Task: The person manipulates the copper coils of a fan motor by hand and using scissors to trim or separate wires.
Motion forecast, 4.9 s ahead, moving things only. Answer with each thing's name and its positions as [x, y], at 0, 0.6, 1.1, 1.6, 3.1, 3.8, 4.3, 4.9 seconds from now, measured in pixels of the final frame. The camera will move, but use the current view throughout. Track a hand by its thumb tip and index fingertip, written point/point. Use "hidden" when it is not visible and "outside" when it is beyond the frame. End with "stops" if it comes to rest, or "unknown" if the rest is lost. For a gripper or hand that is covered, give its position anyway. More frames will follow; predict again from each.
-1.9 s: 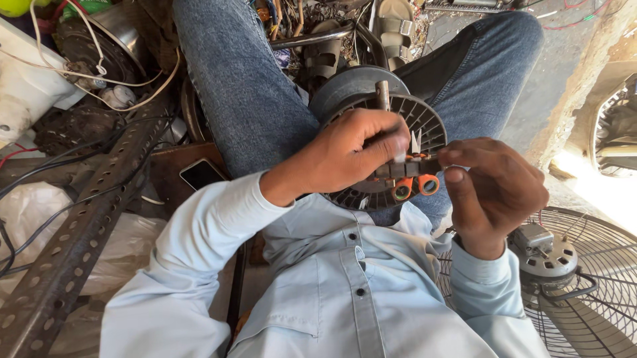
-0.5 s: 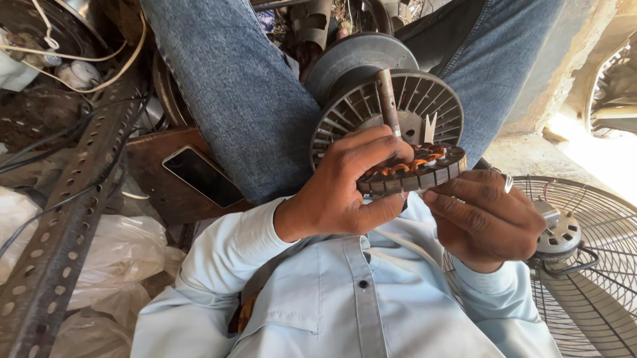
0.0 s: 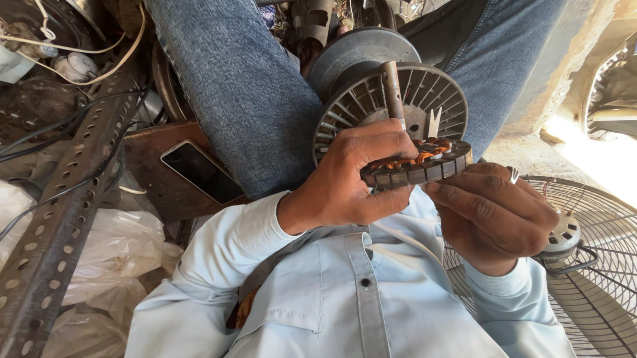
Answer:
fan motor stator with copper coils and shaft: [416, 165] [414, 167] [420, 172] [418, 163] [409, 154] [423, 180] [417, 201] [415, 216]
left hand: [401, 186]/[408, 167] [408, 185]/[411, 164] [419, 193]/[419, 162] [421, 184]/[403, 147] [402, 192]/[410, 164] [352, 194]/[355, 166] [344, 194]/[342, 186] [334, 201]/[335, 196]
right hand: [433, 177]/[434, 181] [427, 181]/[429, 183] [433, 190]/[428, 184] [428, 180]/[454, 168] [419, 175]/[437, 188] [473, 172]/[437, 152] [451, 192]/[440, 162] [432, 202]/[417, 185]

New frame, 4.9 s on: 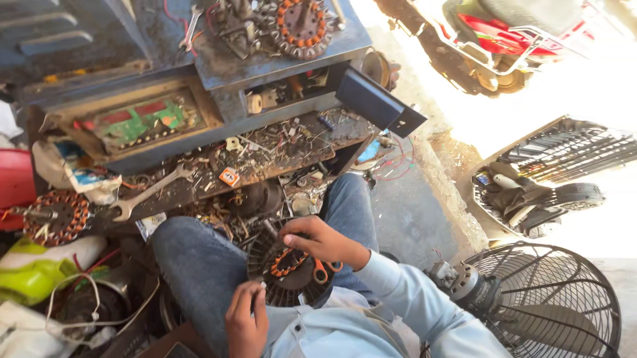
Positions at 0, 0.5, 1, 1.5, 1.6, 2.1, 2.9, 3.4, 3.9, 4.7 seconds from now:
fan motor stator with copper coils and shaft: [289, 259] [291, 258] [287, 265] [287, 254] [285, 251] [282, 249] [281, 250] [273, 251] [271, 253] [268, 253]
left hand: [260, 290]/[260, 287] [279, 312]/[271, 302] [283, 281]/[256, 269] [276, 257]/[268, 247] [270, 254]/[265, 245] [270, 254]/[268, 243] [271, 258]/[264, 249] [267, 258]/[260, 247] [270, 259]/[265, 254] [263, 252]/[262, 253]
right hand: [284, 242]/[280, 242] [287, 310]/[282, 303] [296, 281]/[294, 271] [315, 249]/[312, 250] [308, 249]/[309, 246] [286, 248]/[282, 249] [286, 253]/[279, 249] [279, 251]/[282, 235] [278, 252]/[288, 246] [278, 253]/[293, 240]

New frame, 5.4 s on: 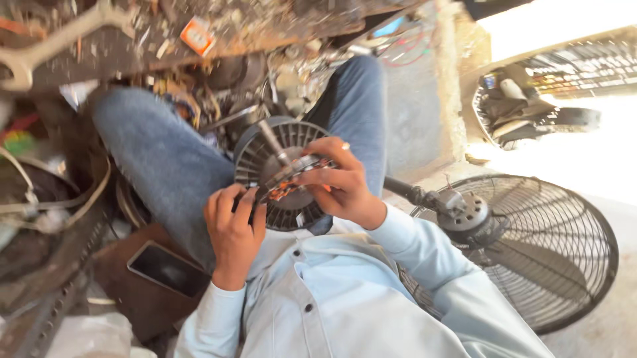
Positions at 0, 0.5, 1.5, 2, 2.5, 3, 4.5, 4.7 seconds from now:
fan motor stator with copper coils and shaft: [297, 179] [300, 175] [300, 160] stops
left hand: [264, 203]/[258, 191] [268, 197]/[262, 185] [261, 195]/[258, 188] [263, 193]/[258, 188] [254, 201]/[265, 188] [248, 201]/[252, 190] [289, 238]/[286, 240] [291, 240]/[284, 235]
right hand: [307, 181]/[300, 178] [320, 185]/[317, 172] [350, 150]/[355, 143] [345, 153]/[349, 147] [346, 153]/[350, 146] [347, 153]/[350, 145] [299, 230]/[298, 219] [301, 233]/[302, 223]

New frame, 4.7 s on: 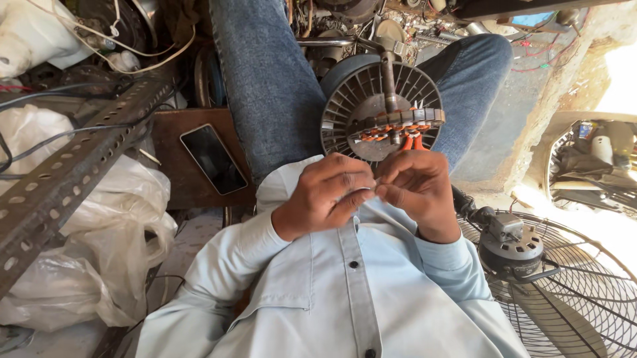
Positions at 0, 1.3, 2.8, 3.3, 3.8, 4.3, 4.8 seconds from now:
fan motor stator with copper coils and shaft: [396, 125] [392, 129] [388, 143] [391, 145] [386, 142] [391, 131] [403, 128]
left hand: [373, 195]/[372, 187] [384, 127]/[384, 103] [378, 128]/[366, 113] [381, 121]/[375, 110] [366, 132]/[381, 108] [376, 135]/[395, 104] [339, 137]/[332, 129]
right hand: [378, 193]/[385, 184] [402, 126]/[405, 129] [392, 134]/[412, 132] [389, 146]/[417, 144] [377, 157]/[399, 142] [391, 140]/[401, 136] [455, 158]/[461, 142]

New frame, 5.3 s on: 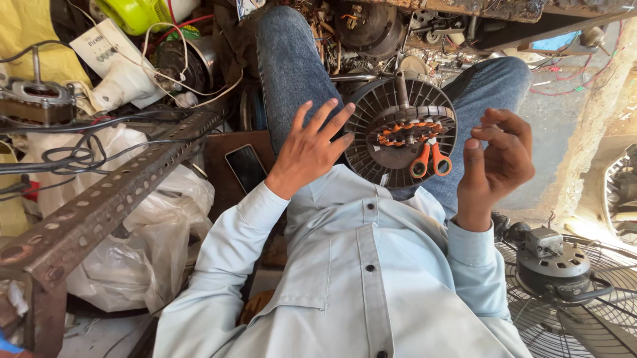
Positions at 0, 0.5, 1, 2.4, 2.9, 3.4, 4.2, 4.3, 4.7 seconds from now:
fan motor stator with copper coils and shaft: [409, 126] [409, 126] [409, 126] [409, 126] [409, 126] [396, 144] [403, 151] stops
left hand: [345, 144]/[348, 140] [352, 145]/[352, 138] [343, 142]/[362, 137] [364, 174]/[363, 171] [378, 162]/[367, 160] [387, 185]/[356, 141] [404, 152]/[404, 129] [409, 155]/[405, 132] [414, 150]/[410, 136]
right hand: [470, 137]/[476, 132] [470, 138]/[476, 136] [471, 140]/[475, 138] [390, 193]/[395, 177] [373, 170]/[389, 173] [423, 131]/[431, 125] [432, 156]/[439, 152] stops

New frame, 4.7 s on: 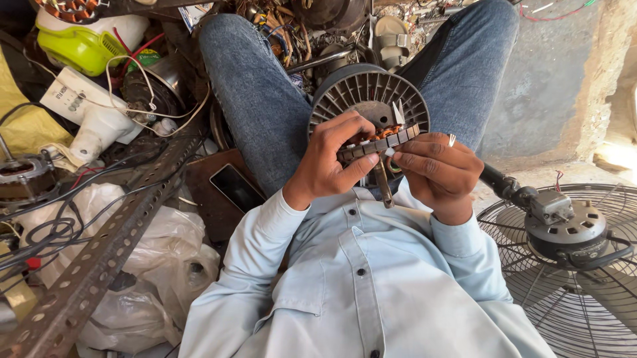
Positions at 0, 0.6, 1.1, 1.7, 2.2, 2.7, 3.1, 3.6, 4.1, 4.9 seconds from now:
left hand: [376, 156]/[370, 140] [375, 158]/[369, 144] [376, 155]/[366, 142] [368, 164]/[358, 143] [362, 151]/[352, 136] [351, 149]/[349, 126] [300, 151]/[330, 117] [336, 159]/[327, 148] [326, 156]/[323, 154] [365, 164]/[374, 156]
right hand: [400, 154]/[398, 154] [397, 158]/[394, 155] [389, 155]/[390, 152] [377, 162]/[398, 152] [372, 147]/[400, 154] [360, 144]/[388, 144] [376, 164]/[399, 138] [378, 173]/[389, 148] [405, 136]/[398, 120] [376, 193]/[374, 172]

